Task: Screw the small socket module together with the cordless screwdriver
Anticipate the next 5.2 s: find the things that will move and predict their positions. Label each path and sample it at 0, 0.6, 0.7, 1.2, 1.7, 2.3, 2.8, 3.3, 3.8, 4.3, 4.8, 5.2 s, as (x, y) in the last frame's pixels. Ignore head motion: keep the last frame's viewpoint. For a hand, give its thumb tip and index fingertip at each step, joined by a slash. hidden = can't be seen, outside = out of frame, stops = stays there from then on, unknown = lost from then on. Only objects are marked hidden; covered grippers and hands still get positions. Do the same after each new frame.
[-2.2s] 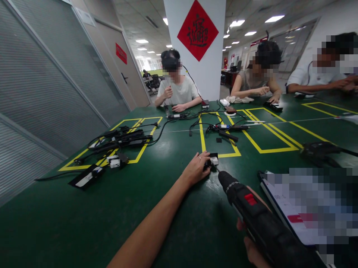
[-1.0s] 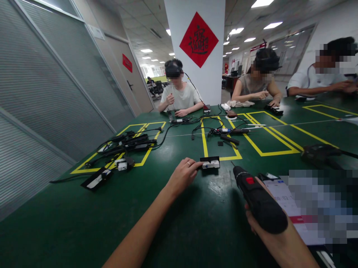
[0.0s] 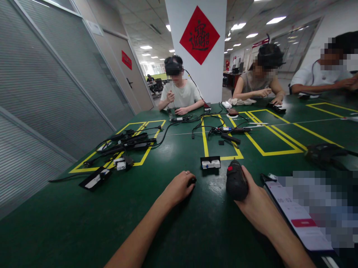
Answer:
black and red cordless screwdriver: (237, 182) (226, 191) (223, 190) (234, 196) stops
small black plastic part: (192, 180) (201, 181) (201, 180) (196, 173) (198, 177) (197, 179) (196, 178) (197, 177) (187, 168) (183, 169) (183, 171) (183, 173)
left hand: (194, 185)/(198, 180) (200, 182)/(203, 178) (201, 182)/(202, 177) (195, 175)/(194, 168) (195, 178)/(199, 175) (194, 179)/(199, 174) (194, 180)/(198, 174) (195, 180)/(201, 176) (187, 173)/(186, 171) (182, 171)/(183, 172) (182, 174)/(182, 175) (183, 176)/(182, 177)
right hand: (237, 192)/(242, 165) (230, 205)/(232, 174) (218, 196)/(221, 170) (200, 176)/(199, 181) (201, 179)/(201, 184) (199, 182)/(200, 186) (200, 183)/(200, 185) (201, 181)/(200, 183) (194, 177)/(192, 171) (183, 175)/(180, 173) (183, 177)/(181, 177) (184, 177)/(183, 178)

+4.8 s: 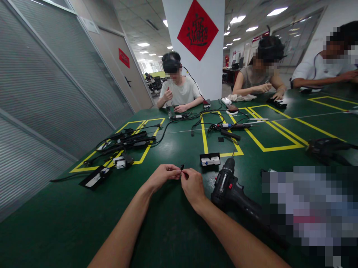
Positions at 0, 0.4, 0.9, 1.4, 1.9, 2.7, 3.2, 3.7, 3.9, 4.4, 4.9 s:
small black plastic part: (182, 168) (182, 169) (186, 173) (184, 173) (183, 172) (175, 168) (167, 170) (169, 172) (170, 170) hidden hidden
left hand: (181, 171)/(181, 172) (182, 173)/(182, 174) (186, 174)/(188, 168) (184, 176)/(187, 171) (182, 179)/(187, 168) (175, 175)/(177, 168) (166, 175)/(169, 169) (168, 177)/(173, 170) (170, 178)/(175, 171) (172, 176)/(174, 174) (171, 176)/(173, 174)
right hand: (183, 173)/(181, 174) (184, 174)/(182, 174) (188, 177)/(187, 177) (187, 178)/(188, 180) (185, 179)/(184, 181) (192, 175)/(191, 171) (183, 171)/(184, 171) (171, 170)/(172, 169) (169, 168)/(170, 168) (170, 171)/(166, 170) (170, 170)/(166, 170)

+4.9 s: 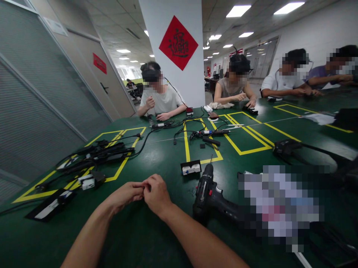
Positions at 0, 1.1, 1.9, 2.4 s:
left hand: (149, 192)/(152, 188) (148, 185)/(151, 181) (151, 184)/(151, 179) (152, 184)/(154, 184)
right hand: (148, 185)/(143, 185) (150, 183)/(150, 181) (152, 184)/(152, 185) (152, 185)/(153, 185)

